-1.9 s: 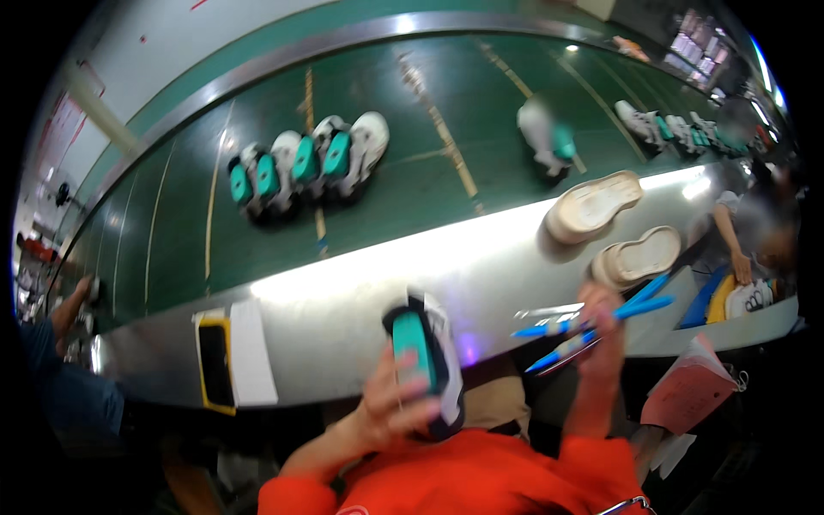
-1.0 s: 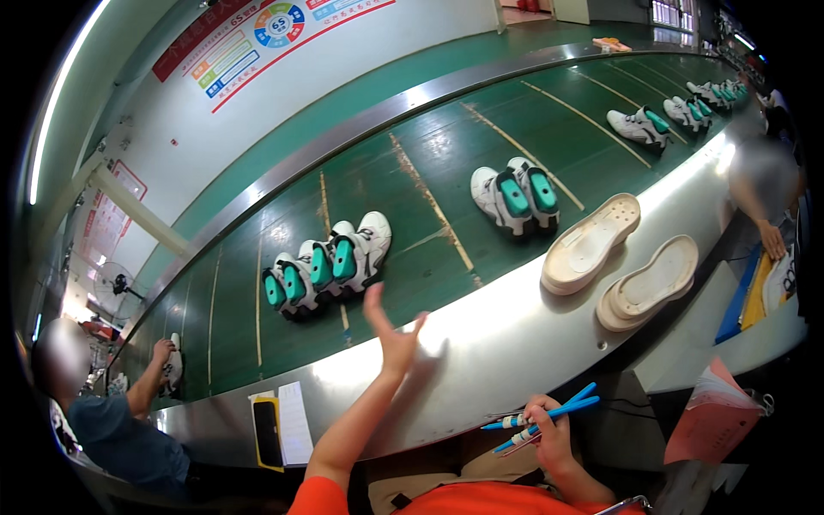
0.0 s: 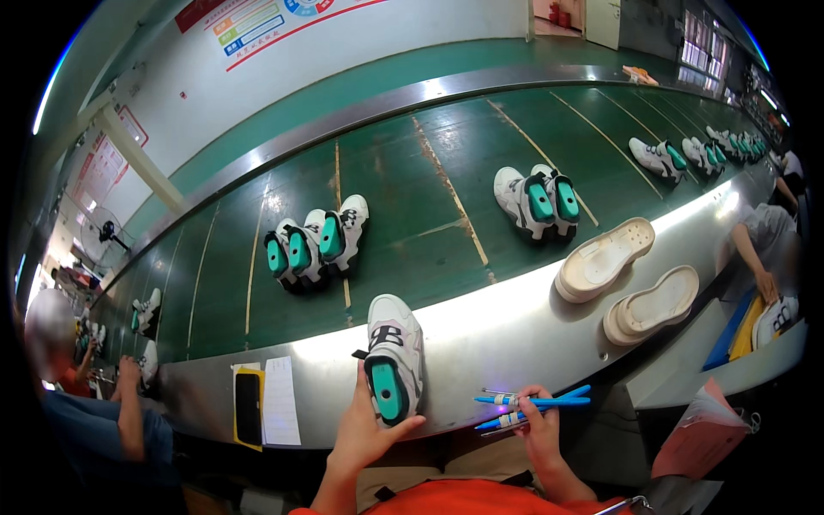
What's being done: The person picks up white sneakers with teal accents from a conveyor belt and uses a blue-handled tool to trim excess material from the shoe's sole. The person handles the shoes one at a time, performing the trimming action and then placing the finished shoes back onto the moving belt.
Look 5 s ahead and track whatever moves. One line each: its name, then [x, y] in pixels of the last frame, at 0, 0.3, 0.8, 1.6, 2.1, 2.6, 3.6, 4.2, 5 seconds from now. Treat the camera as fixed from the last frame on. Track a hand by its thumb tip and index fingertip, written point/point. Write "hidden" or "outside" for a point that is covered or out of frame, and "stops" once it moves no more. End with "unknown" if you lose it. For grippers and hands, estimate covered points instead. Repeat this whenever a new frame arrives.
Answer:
bundle of blue pen-like tools: [528, 408] [535, 407] [532, 407] [501, 418] [572, 403] [550, 411] [517, 453] [510, 451] [470, 445]
white sneaker with teal insert: [393, 357] [397, 360] [408, 416] [427, 414] [412, 372] [413, 396] [415, 404] [413, 404] [411, 388]
left hand: [408, 410]/[366, 367] [368, 291]/[379, 304] [439, 395]/[415, 365] [452, 402]/[431, 370] [425, 333]/[400, 310] [404, 440]/[366, 388] [442, 451]/[427, 396] [439, 449]/[423, 395] [433, 435]/[408, 363]
right hand: [522, 399]/[522, 398] [531, 397]/[532, 394] [542, 420]/[551, 404] [506, 428]/[537, 421] [601, 398]/[595, 390] [568, 385]/[558, 399] [543, 464]/[521, 449] [531, 465]/[513, 448] [441, 478]/[453, 440]

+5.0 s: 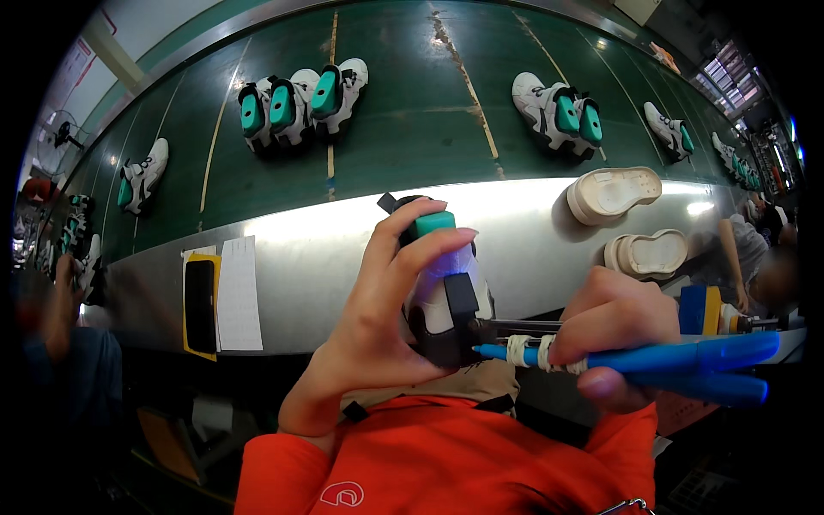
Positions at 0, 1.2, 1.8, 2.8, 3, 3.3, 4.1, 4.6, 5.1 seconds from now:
bundle of blue pen-like tools: [605, 357] [587, 301] [539, 319] [387, 262] [386, 259] [388, 262] [399, 255] [406, 253] [467, 301]
white sneaker with teal insert: [546, 112] [546, 112] [546, 112] [566, 109] [596, 113] [624, 121] stops
white sneaker with teal insert: [581, 120] [581, 120] [581, 120] [603, 125] [631, 130] [654, 134] stops
white sneaker with teal insert: [440, 281] [480, 181] [474, 112] [474, 112] [474, 112] [474, 112] [512, 109] [586, 110] [593, 119]
left hand: [471, 345]/[477, 241] [475, 266]/[505, 232] [480, 331]/[497, 294] [395, 282]/[406, 283] [392, 280]/[405, 282] [395, 282]/[410, 284] [408, 272]/[420, 274] [414, 271]/[427, 272] [466, 340]/[466, 344]
right hand: [579, 406]/[562, 352] [600, 284]/[587, 291] [534, 316]/[518, 313] [573, 115]/[570, 99] [607, 119]/[603, 105] [637, 144]/[634, 114] [524, 118]/[519, 80] [579, 110]/[600, 75] [447, 314]/[433, 302]

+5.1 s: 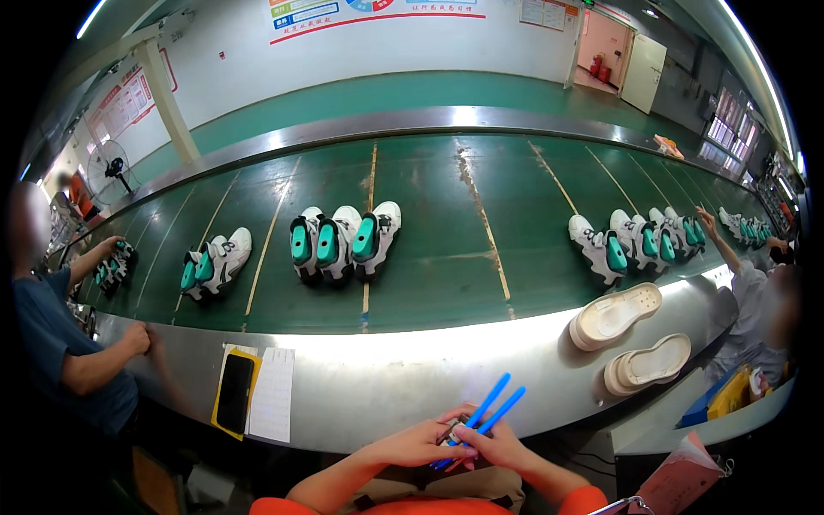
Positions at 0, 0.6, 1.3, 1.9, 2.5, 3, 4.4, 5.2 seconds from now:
bundle of blue pen-like tools: [474, 422] [532, 427] [536, 420] [561, 422] [519, 457] [526, 450] [567, 436] [531, 472]
white sneaker with teal insert: [375, 238] [377, 238] [414, 368] [427, 407] [441, 424] [445, 426] [426, 419] [430, 415]
left hand: [470, 453]/[471, 457] [389, 262]/[356, 233] [416, 424]/[388, 377] [454, 385]/[442, 349] [471, 419]/[457, 383] [474, 420]/[466, 384] [442, 467]/[436, 421] [456, 473]/[447, 402]
right hand: [455, 432]/[445, 422] [545, 401]/[531, 405] [532, 416]/[537, 402] [562, 422]/[578, 408] [490, 472]/[544, 462] [504, 472]/[553, 453] [594, 417]/[570, 424] [552, 489]/[528, 468]

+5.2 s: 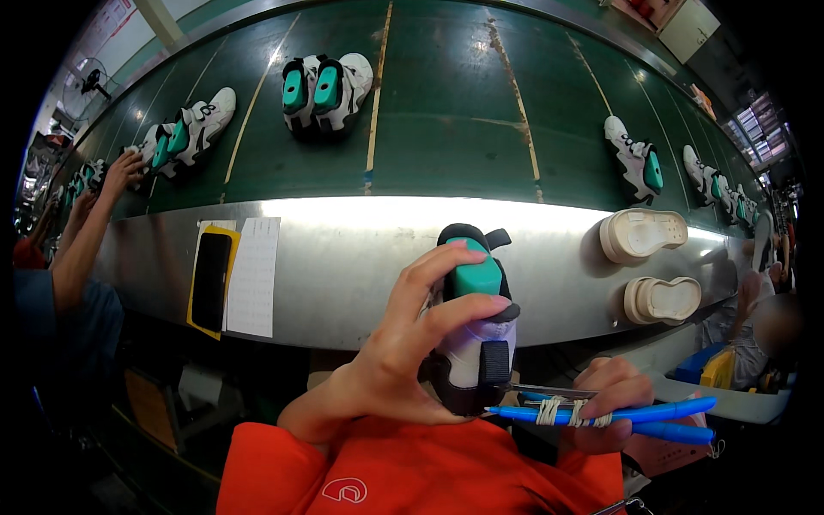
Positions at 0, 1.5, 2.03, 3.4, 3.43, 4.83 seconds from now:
bundle of blue pen-like tools: [592, 412] [581, 355] [573, 388] [554, 375] [556, 375] [502, 358]
white sneaker with teal insert: [474, 319] [467, 305] [538, 270] [624, 156] [624, 158] [653, 161]
left hand: [490, 399]/[505, 303] [458, 375]/[478, 390] [509, 335]/[512, 266] [595, 147]/[583, 144] [603, 150]/[592, 149] [356, 121]/[325, 100]
right hand: [617, 438]/[588, 404] [604, 343]/[583, 342] [591, 392]/[562, 381] [551, 371]/[539, 371] [554, 370]/[542, 369] [512, 345]/[492, 345]

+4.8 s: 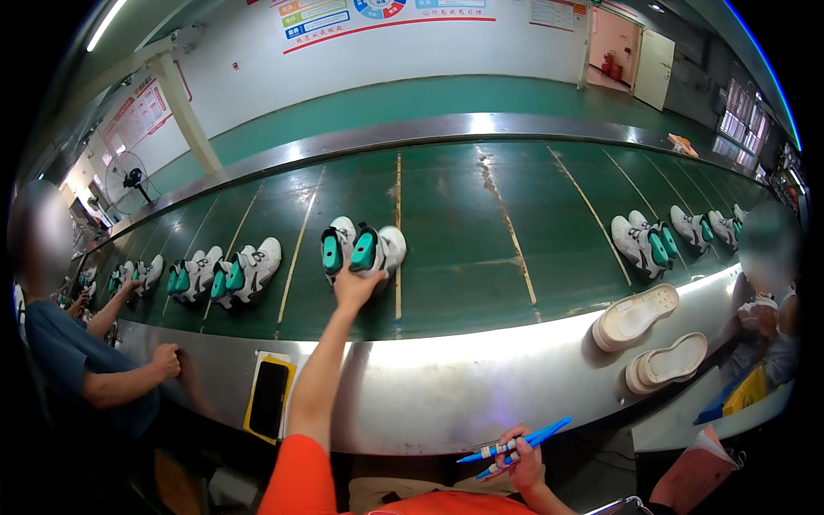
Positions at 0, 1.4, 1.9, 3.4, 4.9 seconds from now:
bundle of blue pen-like tools: [515, 449] [566, 442] [553, 453] [578, 438] [558, 463]
white sneaker with teal insert: [376, 254] [463, 427] [465, 425] [456, 413] [455, 415]
left hand: [385, 277]/[358, 259] [483, 426]/[479, 393] [490, 430]/[482, 395] [462, 465]/[478, 461] [483, 466]/[484, 398]
right hand: [521, 438]/[506, 441] [546, 461]/[590, 432] [523, 470]/[579, 453] [595, 434]/[582, 435] [556, 475]/[547, 464]

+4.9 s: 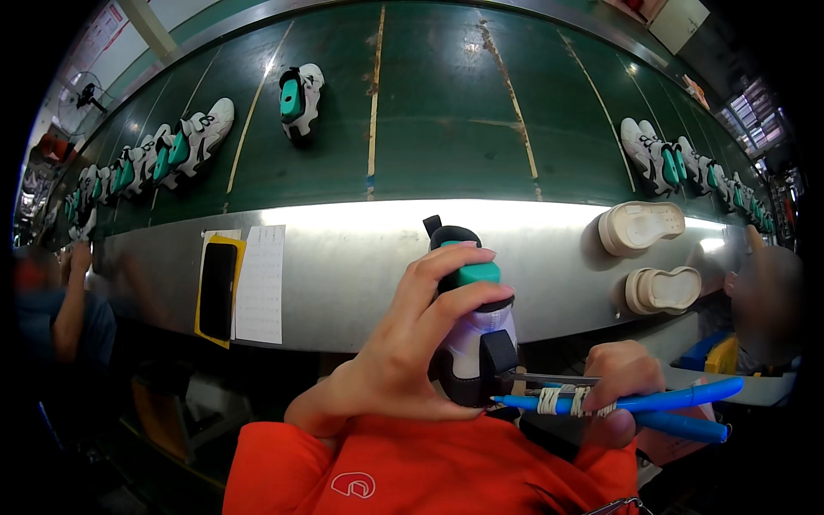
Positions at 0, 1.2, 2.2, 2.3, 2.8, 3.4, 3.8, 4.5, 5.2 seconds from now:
bundle of blue pen-like tools: [605, 403] [590, 399] [640, 327] [613, 333] [567, 360] [565, 365] [571, 356] [535, 356] [545, 358]
white sneaker with teal insert: [470, 318] [460, 313] [470, 328] [461, 331] [483, 277] [620, 142] stops
white sneaker with teal insert: [299, 102] [299, 102] [299, 102] [299, 102] [299, 102] [299, 102] [299, 102] [301, 94] [421, 255]
left hand: [491, 389]/[510, 291] [489, 387]/[508, 286] [476, 389]/[500, 322] [455, 393]/[490, 404] [462, 356]/[450, 278] [614, 192]/[605, 153] [637, 408]/[666, 411] [318, 110]/[277, 95] [422, 322]/[382, 265]
right hand: [605, 423]/[587, 401] [607, 426]/[589, 403] [656, 318]/[638, 310] [627, 321]/[613, 318] [576, 352]/[564, 349] [570, 359]/[557, 355] [554, 348]/[541, 347] [545, 343]/[533, 344] [558, 347]/[545, 345]

